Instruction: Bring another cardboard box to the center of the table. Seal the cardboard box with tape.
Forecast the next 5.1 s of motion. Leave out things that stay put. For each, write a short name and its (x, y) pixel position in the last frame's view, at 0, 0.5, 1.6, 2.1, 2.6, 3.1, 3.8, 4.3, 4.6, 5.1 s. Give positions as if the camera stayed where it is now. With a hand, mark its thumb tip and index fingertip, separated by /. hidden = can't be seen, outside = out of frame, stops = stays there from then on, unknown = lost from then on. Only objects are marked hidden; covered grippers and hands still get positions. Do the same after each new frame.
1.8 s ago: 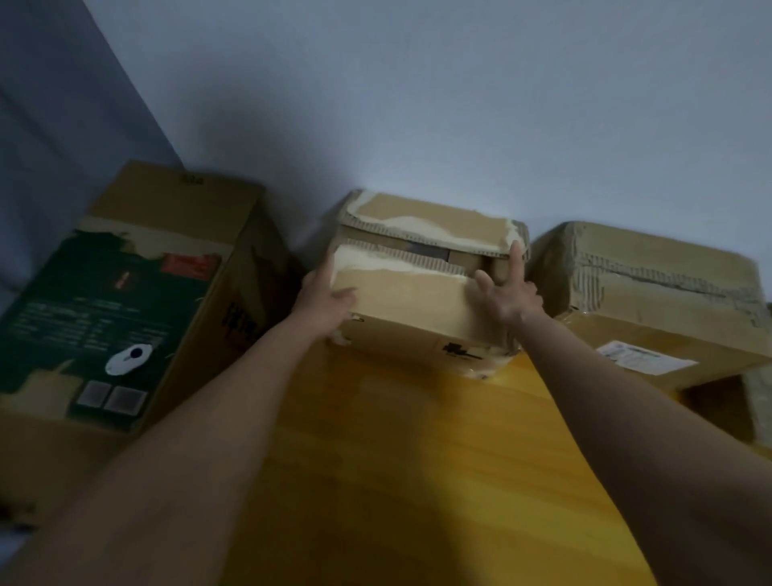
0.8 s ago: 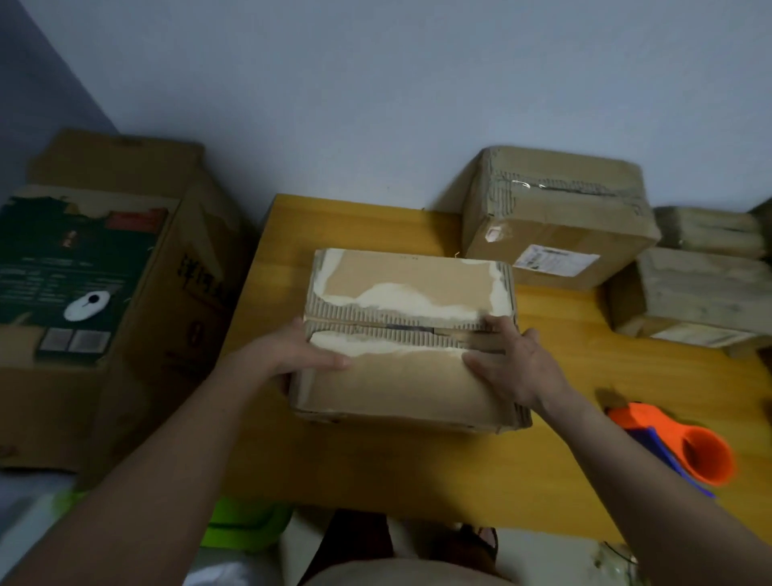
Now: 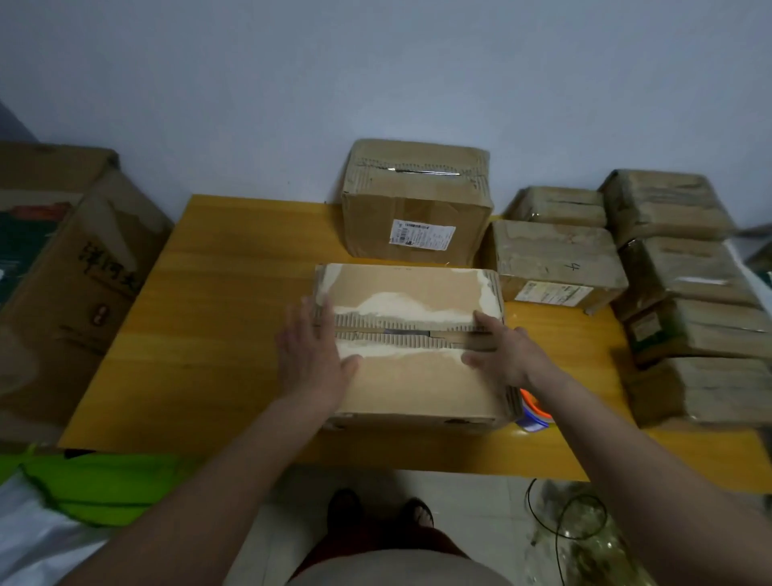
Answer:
cardboard box with torn pale flaps: (408, 344) (410, 343) (396, 341) (402, 340) (418, 351) stops
orange and blue tape dispenser: (533, 411) (533, 411) (526, 384) (535, 298) (493, 292) (441, 307) (404, 313) (399, 317) stops
left hand: (364, 351)/(325, 289) (445, 421)/(428, 327) (463, 422)/(440, 325) (495, 384)/(442, 306) (430, 249)/(449, 245) (341, 268)/(346, 272) (274, 316)/(281, 318) (297, 325)/(302, 331) (302, 340)/(300, 354) (308, 305)/(319, 316)
right hand: (463, 352)/(477, 307) (436, 305)/(456, 262) (519, 408)/(525, 401) (564, 336)/(549, 325) (520, 315)/(509, 317) (439, 301)/(439, 318) (375, 309)/(393, 320) (360, 308)/(384, 320) stops

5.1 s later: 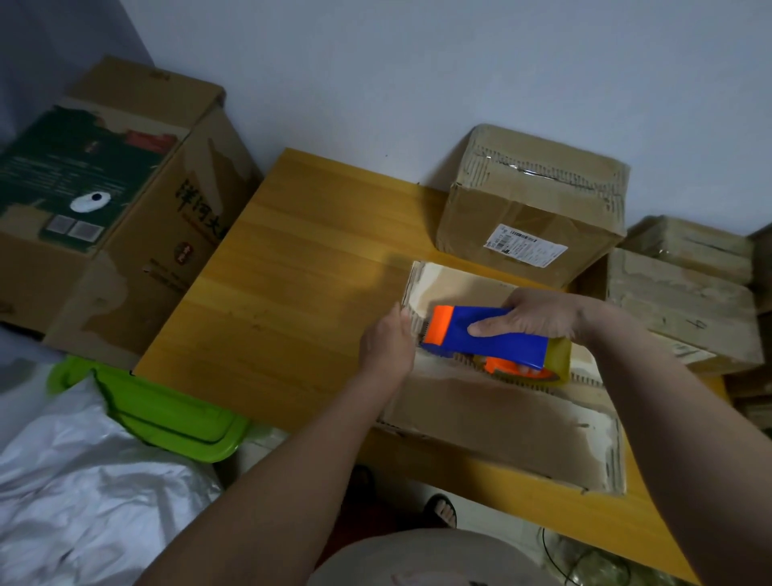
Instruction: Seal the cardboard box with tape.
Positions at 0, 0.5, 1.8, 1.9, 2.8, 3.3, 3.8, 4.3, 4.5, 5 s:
orange and blue tape dispenser: (496, 342) (550, 362) (558, 363) (559, 362) (647, 355) (645, 362) (654, 362) (736, 386) (727, 389) (725, 394)
left hand: (399, 304)/(405, 316) (395, 304)/(399, 312) (469, 275)/(473, 269) (483, 278)/(483, 276) (493, 291)/(495, 288) (523, 297)/(518, 285) (541, 302)/(530, 292) (550, 303)/(547, 288) (566, 311)/(555, 299) (599, 329)/(571, 293)
right hand: (466, 325)/(484, 341) (519, 336)/(536, 360) (527, 343)/(540, 360) (530, 340)/(540, 357) (615, 349)/(622, 349) (613, 353)/(623, 356) (619, 352)/(628, 353) (713, 382)/(713, 388) (706, 383)/(704, 388) (708, 387)/(709, 395)

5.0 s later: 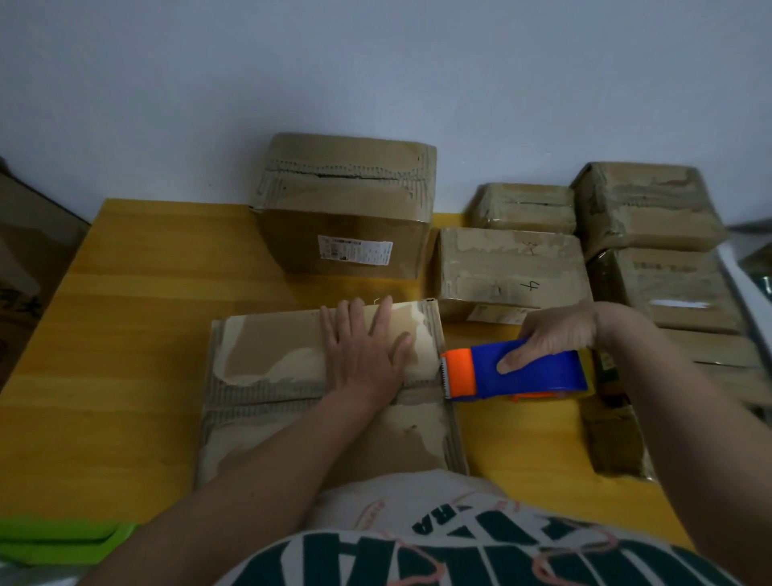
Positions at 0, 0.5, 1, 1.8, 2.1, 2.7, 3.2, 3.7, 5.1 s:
orange and blue tape dispenser: (515, 370) (543, 375) (550, 374) (578, 373) (571, 382) (534, 384) (505, 396) (517, 406) (517, 406)
left hand: (406, 329)/(384, 295) (406, 331)/(385, 295) (428, 350)/(437, 315) (466, 371)/(434, 314) (468, 372)/(434, 310) (475, 378)/(436, 311) (446, 436)/(412, 360) (431, 449)/(401, 368) (278, 504)/(229, 377)
right hand: (497, 368)/(511, 371) (529, 377)/(542, 379) (543, 377)/(550, 379) (563, 377)/(580, 381) (544, 384)/(570, 386) (525, 377)/(565, 408) (517, 388)/(528, 386) (438, 381)/(440, 358) (331, 420)/(385, 366)

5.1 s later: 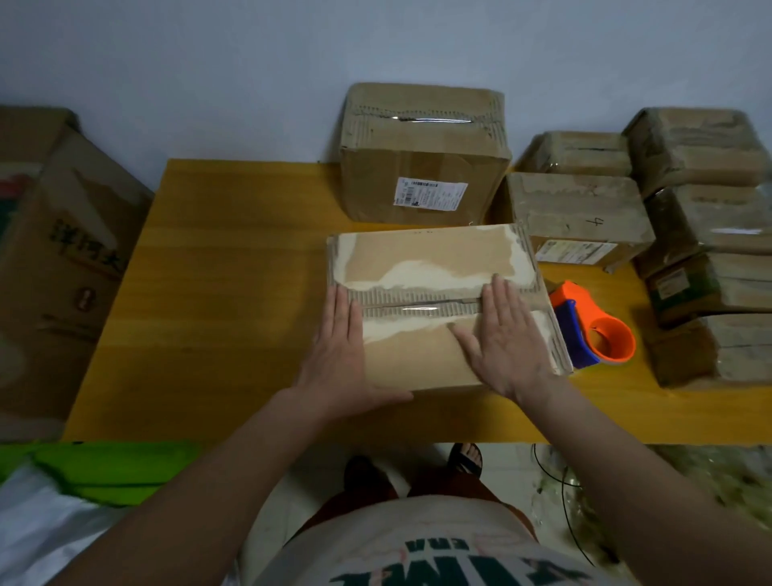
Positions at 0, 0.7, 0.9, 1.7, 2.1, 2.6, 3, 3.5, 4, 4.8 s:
cardboard box with torn pale flaps: (440, 308) (435, 308) (435, 307) (434, 308) (431, 310) (436, 307) (419, 307) (402, 303) (414, 301) (433, 292)
orange and blue tape dispenser: (591, 326) (591, 326) (591, 326) (591, 326) (591, 326) (591, 326) (591, 326) (591, 326) (589, 319) (579, 283)
left hand: (414, 394)/(353, 291) (410, 394)/(336, 292) (411, 394)/(328, 290) (396, 395)/(338, 288) (394, 399)/(342, 291) (505, 388)/(486, 296) (492, 378)/(466, 292) (524, 374)/(487, 280) (544, 361)/(518, 277) (531, 218)/(529, 225)
right hand: (458, 319)/(490, 280) (421, 331)/(452, 290) (403, 329)/(433, 289) (354, 347)/(347, 301) (472, 322)/(499, 283) (502, 321)/(518, 279) (517, 298)/(515, 277) (500, 295)/(484, 291) (573, 345)/(606, 337) (597, 323)/(578, 310)

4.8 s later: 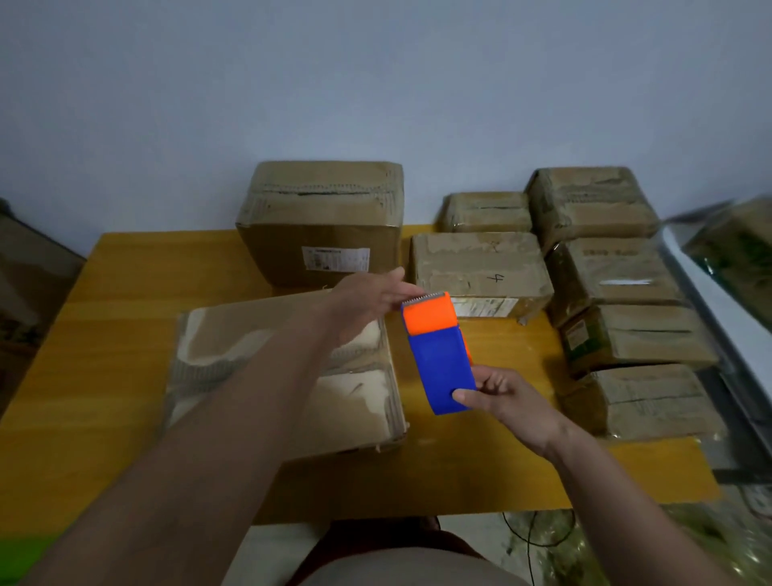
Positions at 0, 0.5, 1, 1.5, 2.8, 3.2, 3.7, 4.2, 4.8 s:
cardboard box with torn pale flaps: (283, 377) (283, 377) (283, 377) (283, 377) (293, 366) (275, 381) (269, 391) (261, 402) (233, 397)
orange and blue tape dispenser: (439, 353) (425, 344) (406, 340) (398, 338) (411, 380) (414, 408) (422, 453) (421, 468) (408, 424)
left hand: (395, 290)/(404, 293) (396, 289)/(399, 294) (377, 277)/(377, 275) (374, 269)/(367, 263) (381, 276)/(369, 288) (358, 327)/(394, 301) (365, 339)/(384, 310) (363, 380)/(385, 348) (340, 369)/(356, 334)
right hand: (452, 395)/(436, 381) (419, 372)/(415, 364) (399, 346)/(392, 359) (380, 322)/(381, 346) (400, 354)/(395, 396) (402, 379)/(398, 416) (406, 429)/(406, 464) (406, 450)/(407, 479) (398, 406)/(401, 441)

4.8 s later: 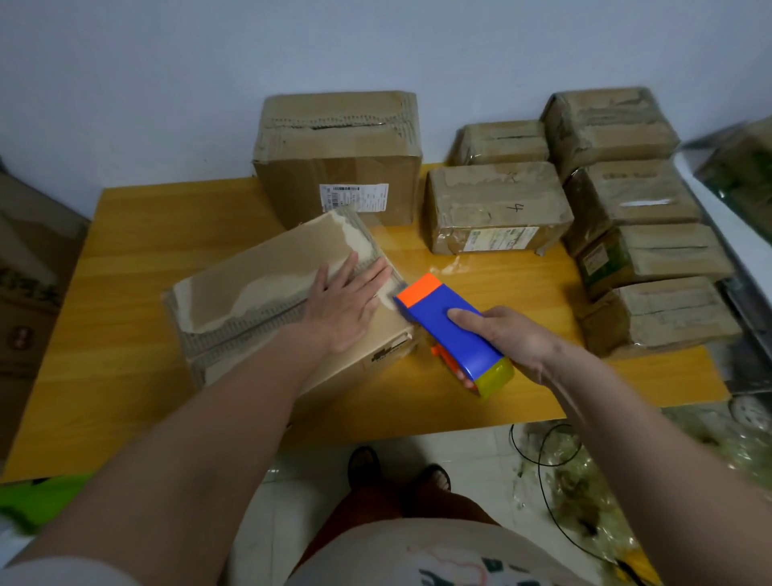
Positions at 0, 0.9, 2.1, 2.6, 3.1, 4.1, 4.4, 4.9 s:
cardboard box with torn pale flaps: (287, 314) (299, 320) (297, 333) (298, 332) (294, 330) (298, 317) (298, 310) (292, 307)
orange and blue tape dispenser: (454, 333) (475, 362) (490, 387) (504, 403) (483, 389) (494, 336) (508, 338) (508, 338)
left hand: (377, 295)/(389, 261) (401, 313)/(413, 278) (420, 303)/(412, 265) (420, 304)/(402, 262) (420, 304)/(400, 262) (437, 338)/(397, 256) (426, 325)/(380, 258) (419, 329)/(378, 259)
right hand: (446, 316)/(446, 352) (461, 342)/(459, 376) (474, 367)/(473, 398) (485, 378)/(486, 413) (456, 355)/(484, 387) (498, 337)/(518, 335) (434, 331)/(427, 315) (435, 279)/(422, 271)

